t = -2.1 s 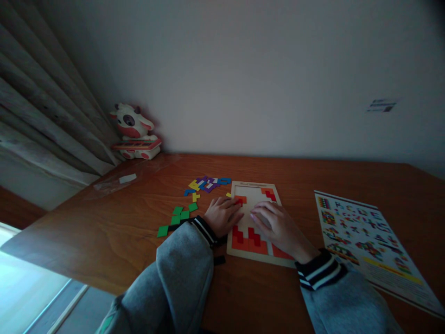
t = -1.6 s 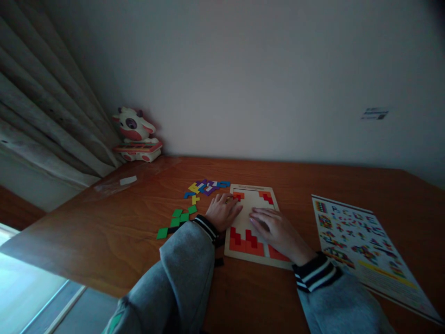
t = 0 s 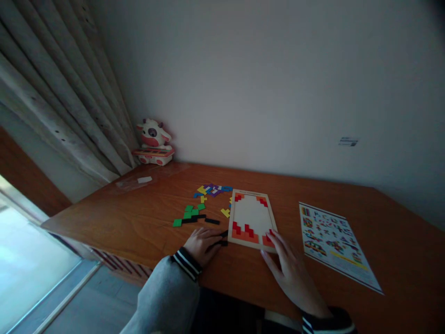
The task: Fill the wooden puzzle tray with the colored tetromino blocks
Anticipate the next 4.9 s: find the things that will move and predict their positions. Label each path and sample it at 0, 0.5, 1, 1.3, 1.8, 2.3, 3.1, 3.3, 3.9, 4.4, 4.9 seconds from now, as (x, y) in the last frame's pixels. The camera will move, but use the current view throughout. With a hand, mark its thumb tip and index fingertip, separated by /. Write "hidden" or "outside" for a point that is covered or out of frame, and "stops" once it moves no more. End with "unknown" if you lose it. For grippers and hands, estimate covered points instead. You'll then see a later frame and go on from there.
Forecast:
blue L-shaped block: (229, 207) (229, 207) (229, 207) (229, 207) (232, 209) (235, 211) (250, 214) (251, 217) (263, 211) (269, 212) (270, 203)
black straight block: (222, 243) (226, 233) (217, 226) (216, 224) hidden hidden hidden hidden hidden hidden hidden
left hand: (220, 244)/(224, 239) (222, 249)/(228, 239) (222, 246)/(221, 230) (222, 246)/(221, 227) (234, 218)/(239, 209) (237, 216)/(239, 208) (252, 225)/(251, 208) (252, 228)/(252, 211) (248, 226)/(252, 216) (243, 223)/(249, 221) (247, 225)/(250, 221)
right hand: (267, 254)/(267, 234) (266, 261)/(267, 240) (270, 257)/(273, 245) (270, 259)/(272, 245) (271, 258)/(275, 245) (272, 215)/(271, 212) (254, 213)/(251, 215) (252, 215)/(250, 217) (264, 211)/(261, 209) (269, 210)/(266, 208) (272, 207)/(269, 205)

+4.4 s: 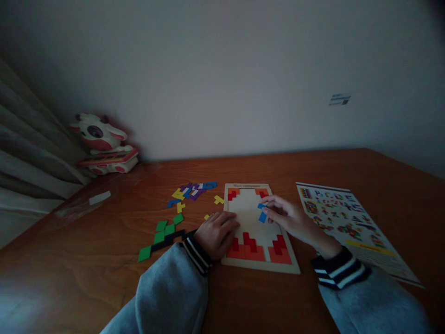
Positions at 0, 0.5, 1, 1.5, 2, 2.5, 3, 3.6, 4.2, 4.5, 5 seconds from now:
blue L-shaped block: (263, 212) (263, 200) (263, 228) (265, 247) (266, 248) (267, 252) stops
yellow T-shaped block: (218, 200) (218, 200) (218, 200) (218, 200) (218, 200) (218, 200) (218, 203) (219, 208) (217, 210) stops
left hand: (233, 233)/(240, 227) (238, 235)/(241, 226) (239, 235)/(241, 227) (237, 235)/(241, 226) (238, 235)/(241, 227) (235, 228)/(239, 221) (216, 212)/(221, 205) (218, 214)/(220, 207) (218, 214)/(220, 204) (219, 215)/(221, 206) (218, 215)/(219, 212)
right hand: (264, 209)/(259, 204) (266, 204)/(262, 201) (264, 225)/(262, 222) (262, 239)/(264, 238) (259, 236)/(264, 238) (256, 223)/(269, 233) (260, 213)/(264, 225) stops

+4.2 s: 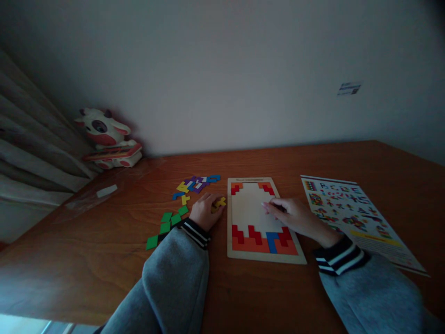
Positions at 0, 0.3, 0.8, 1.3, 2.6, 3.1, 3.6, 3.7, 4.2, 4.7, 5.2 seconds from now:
yellow T-shaped block: (221, 202) (222, 202) (219, 204) (217, 206) (222, 207) (215, 210) (216, 207) (219, 206) (248, 220) (253, 214) (260, 204)
yellow T-shaped block: (213, 210) (213, 210) (212, 211) (211, 212) (207, 211) (211, 213) (212, 210) (214, 209) (244, 226) (243, 220) (242, 220)
left hand: (222, 206)/(224, 196) (223, 206)/(225, 198) (222, 207)/(223, 205) (218, 216)/(220, 204) (219, 209)/(222, 204) (215, 217)/(218, 208) (216, 214)/(218, 205) (218, 213)/(220, 204) (249, 234)/(252, 222) (246, 230)/(249, 216) (243, 227)/(245, 216)
right hand: (264, 205)/(268, 217) (264, 206)/(268, 217) (264, 207)/(270, 218) (263, 207)/(269, 218) (263, 208)/(270, 219) (263, 209)/(270, 219) (263, 208)/(269, 219) (263, 207)/(268, 217) (250, 222)/(246, 220) (257, 211)/(259, 214) (262, 207)/(260, 199)

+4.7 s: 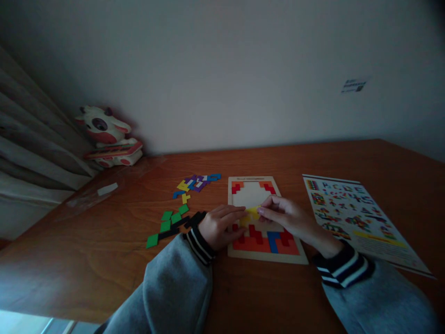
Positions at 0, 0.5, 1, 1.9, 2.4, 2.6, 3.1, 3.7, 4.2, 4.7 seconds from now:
yellow T-shaped block: (254, 213) (261, 204) (260, 211) (262, 227) stops
yellow T-shaped block: (244, 220) (242, 219) (242, 221) (242, 221) (242, 221) (242, 220) (242, 220) (238, 218) (243, 216) (242, 210)
left hand: (247, 230)/(250, 215) (244, 226)/(246, 216) (243, 226)/(246, 216) (244, 226)/(246, 217) (244, 226)/(246, 218) (244, 227)/(246, 218) (244, 228)/(246, 216) (236, 218)/(246, 217) (236, 217)/(241, 216) (237, 218)/(240, 212)
right hand: (258, 210)/(260, 213) (263, 206)/(261, 198) (261, 208)/(260, 208) (258, 220)/(261, 222) (257, 222)/(261, 221) (258, 225)/(261, 223) (259, 225)/(262, 226) (258, 218)/(263, 223) stops

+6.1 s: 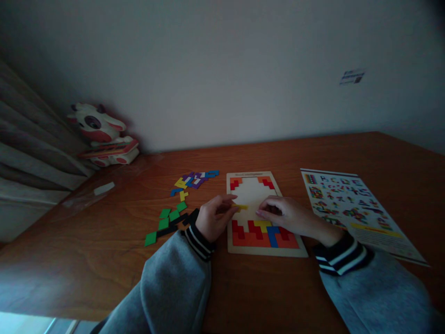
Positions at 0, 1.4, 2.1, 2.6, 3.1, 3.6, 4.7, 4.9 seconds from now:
yellow T-shaped block: (241, 207) (247, 221) (247, 225) (248, 225) (242, 233) stops
bunch of purple, yellow and blue blocks: (187, 183) (187, 183) (187, 183) (187, 183) (187, 183) (187, 183) (182, 185) (185, 192)
left hand: (238, 209)/(236, 200) (246, 232)/(251, 226) (247, 236)/(249, 232) (245, 231)/(249, 224) (234, 216)/(240, 212) (231, 216)/(236, 211) (215, 190)/(204, 178) (214, 197)/(206, 187)
right hand: (257, 213)/(259, 216) (257, 213)/(260, 216) (257, 210)/(262, 221) (272, 187)/(268, 195) (274, 190)/(270, 186) (275, 196)/(269, 186) (269, 183)/(271, 186) (270, 185)/(271, 187)

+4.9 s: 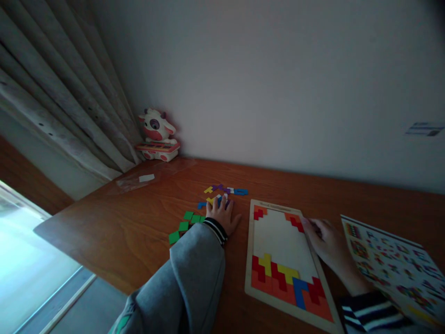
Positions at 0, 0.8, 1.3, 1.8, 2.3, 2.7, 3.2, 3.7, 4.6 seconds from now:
group of green square blocks: (186, 223) (199, 227) (206, 227) stops
bunch of purple, yellow and blue blocks: (216, 201) (223, 217) stops
bunch of blue blocks: (240, 192) (240, 192) (241, 191) (238, 200) (235, 208) stops
pair of yellow and purple blocks: (213, 188) (213, 188) (213, 188) (213, 188) (214, 191) (214, 206) (208, 205) stops
left hand: (241, 215)/(234, 202) (211, 246)/(199, 216) (250, 208)/(245, 194) (251, 215)/(246, 202) (227, 194)/(229, 188) (222, 209)/(227, 205) (207, 229)/(209, 212) (207, 231)/(213, 218) (215, 222)/(218, 221)

